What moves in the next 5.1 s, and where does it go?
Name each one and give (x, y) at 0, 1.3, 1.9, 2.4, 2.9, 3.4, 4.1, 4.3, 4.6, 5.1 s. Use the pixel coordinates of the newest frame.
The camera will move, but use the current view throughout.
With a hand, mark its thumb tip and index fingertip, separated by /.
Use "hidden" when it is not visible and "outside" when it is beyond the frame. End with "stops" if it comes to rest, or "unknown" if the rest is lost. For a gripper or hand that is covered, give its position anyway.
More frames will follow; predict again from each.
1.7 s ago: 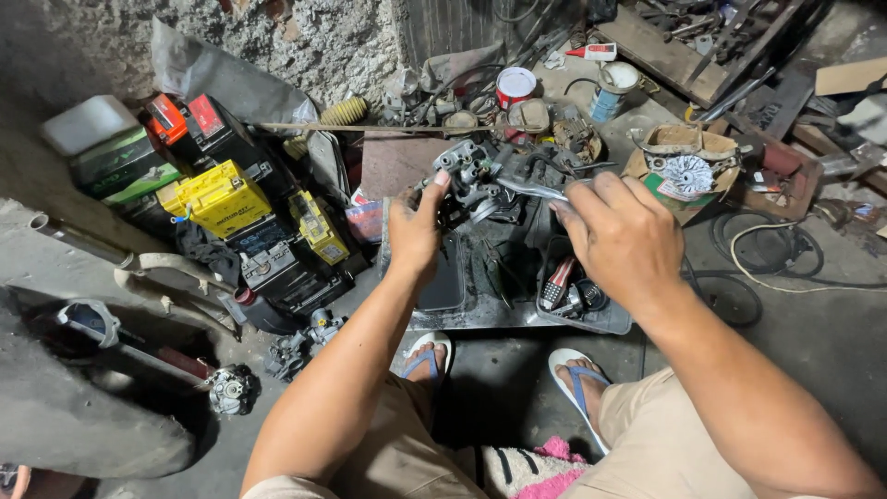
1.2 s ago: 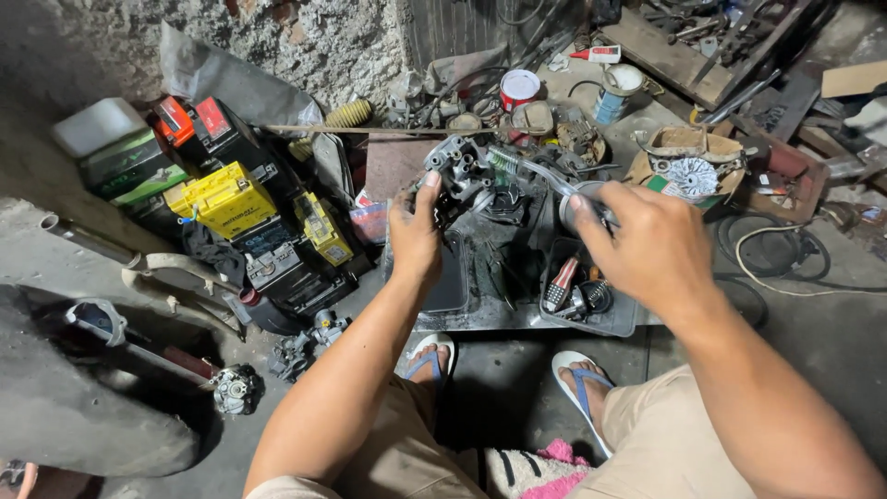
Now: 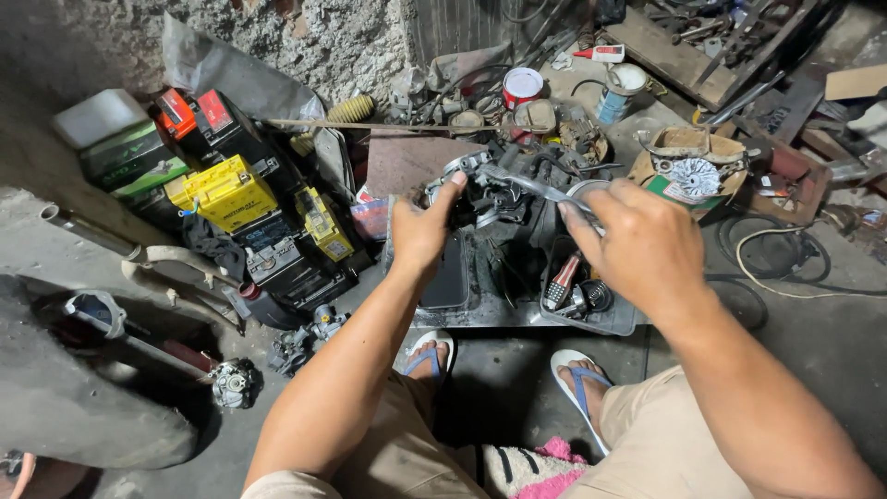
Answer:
silver metal carburetor: (459, 190) (468, 193) (480, 193) (477, 193) (479, 192) (476, 193) (485, 197) (481, 194) stops
gray and green toothbrush: (535, 189) (553, 208) (556, 178) (542, 180) (543, 179) (547, 180) (552, 178) (558, 179) (535, 193) (532, 189)
left hand: (461, 188)/(442, 203) (482, 196)/(441, 188) (465, 184)/(451, 206) (464, 180)/(447, 202) (459, 179)/(437, 202) (456, 174)/(452, 195) (452, 183)/(442, 201) (459, 174)/(450, 196) (453, 180)/(435, 203) (465, 173)/(447, 201)
right hand: (565, 216)/(583, 207) (569, 220)/(592, 211) (585, 196)/(597, 197) (573, 200)/(593, 201) (570, 203)/(590, 199) (582, 202)/(585, 202) (587, 200)/(587, 204) (591, 198)/(595, 205) (567, 215)/(581, 210) (563, 214)/(578, 210)

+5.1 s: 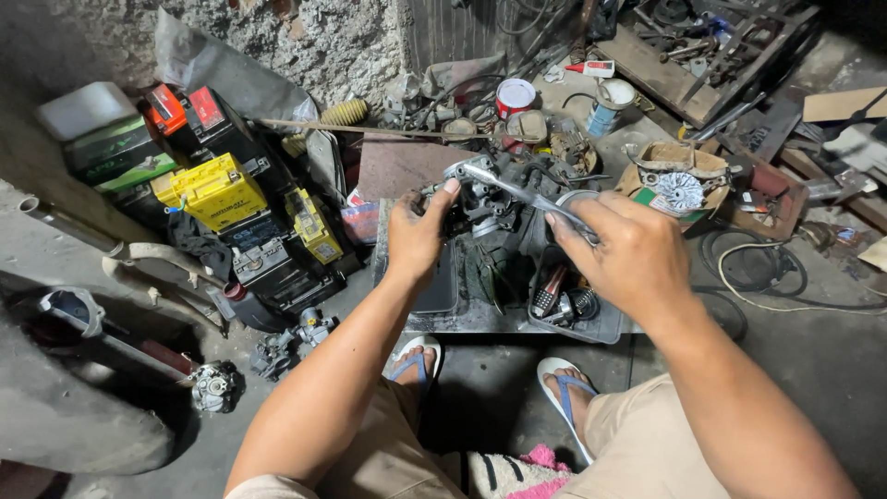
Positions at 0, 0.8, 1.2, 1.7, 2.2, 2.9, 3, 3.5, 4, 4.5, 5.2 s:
silver metal carburetor: (470, 195) (471, 196) (471, 194) (465, 195) (466, 192) (459, 189) (459, 189) (458, 186) (452, 183) stops
gray and green toothbrush: (524, 195) (546, 179) (532, 192) (554, 175) (541, 187) (549, 176) (550, 178) (535, 204) (533, 209) (531, 207) (530, 203)
left hand: (459, 178)/(440, 205) (456, 180)/(440, 199) (445, 184)/(429, 203) (439, 179)/(432, 200) (433, 174)/(446, 172) (430, 167)/(444, 167) (427, 170)/(442, 170) (445, 181)/(441, 186) (454, 205)/(410, 183) (442, 201)/(407, 185) (445, 196)/(414, 192)
right hand: (553, 221)/(568, 218) (565, 210)/(581, 209) (558, 220)/(575, 217) (586, 201)/(595, 209) (563, 211)/(574, 213) (574, 204)/(586, 207) (573, 206)/(584, 205) (562, 226)/(578, 220) (561, 237)/(573, 241) (558, 235)/(573, 254) (554, 231)/(567, 230)

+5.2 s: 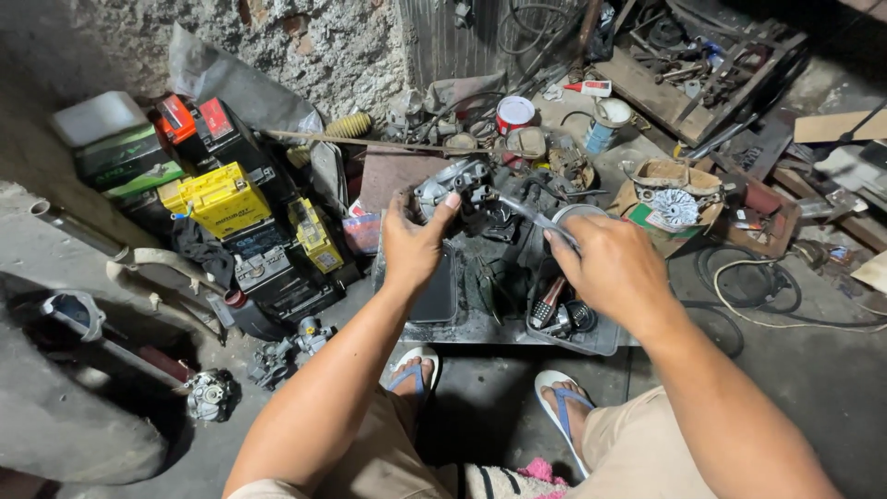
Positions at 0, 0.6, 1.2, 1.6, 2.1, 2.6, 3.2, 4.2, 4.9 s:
silver metal carburetor: (452, 191) (454, 194) (450, 192) (448, 192) (416, 182) (422, 188) (426, 187) (430, 188) (438, 188)
gray and green toothbrush: (528, 213) (535, 213) (526, 216) (525, 214) (500, 235) (468, 302) (512, 192) (494, 208) (505, 186)
left hand: (446, 205)/(416, 202) (454, 202)/(422, 195) (445, 204)/(415, 202) (438, 199)/(414, 201) (375, 160)/(406, 173) (381, 159)/(406, 172) (405, 171)/(409, 181) (431, 188)/(408, 199) (429, 191)/(411, 202)
right hand: (551, 241)/(564, 240) (561, 235)/(568, 219) (547, 242)/(554, 240) (544, 236)/(551, 228) (518, 242)/(517, 236) (490, 307)/(495, 306) (548, 212)/(553, 222) (517, 230)/(526, 230) (530, 213)/(541, 210)

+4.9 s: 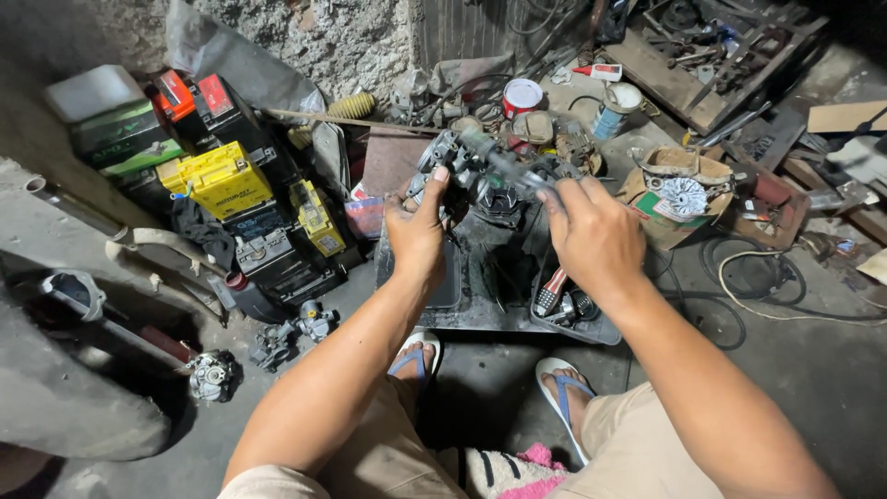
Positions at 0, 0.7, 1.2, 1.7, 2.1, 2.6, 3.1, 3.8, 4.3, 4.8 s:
gray and green toothbrush: (517, 169) (509, 187) stops
right hand: (542, 198)/(554, 196) (533, 209)/(544, 205) (534, 210)/(547, 207) (534, 209)/(547, 211) (535, 210)/(548, 209) (534, 212)/(549, 211) (533, 210)/(546, 212) (531, 213)/(544, 216) (527, 216)/(541, 216) (533, 213)/(547, 211)

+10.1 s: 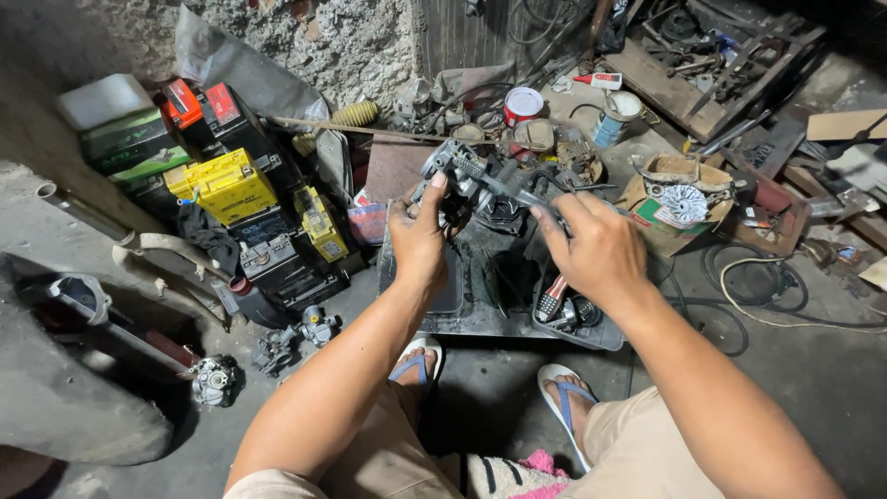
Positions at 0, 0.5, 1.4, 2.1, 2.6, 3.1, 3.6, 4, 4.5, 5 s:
silver metal carburetor: (449, 177) (448, 178) (447, 178) (452, 181) (450, 183) (449, 181) (450, 178) (450, 186) (458, 185) (469, 192)
left hand: (434, 184)/(420, 196) (433, 183)/(420, 195) (426, 185)/(414, 195) (435, 187)/(417, 195) (441, 189)/(419, 192) (434, 188)/(418, 199) (435, 183)/(417, 193) (451, 186)/(419, 183) (439, 184)/(426, 188) (434, 178)/(446, 185)

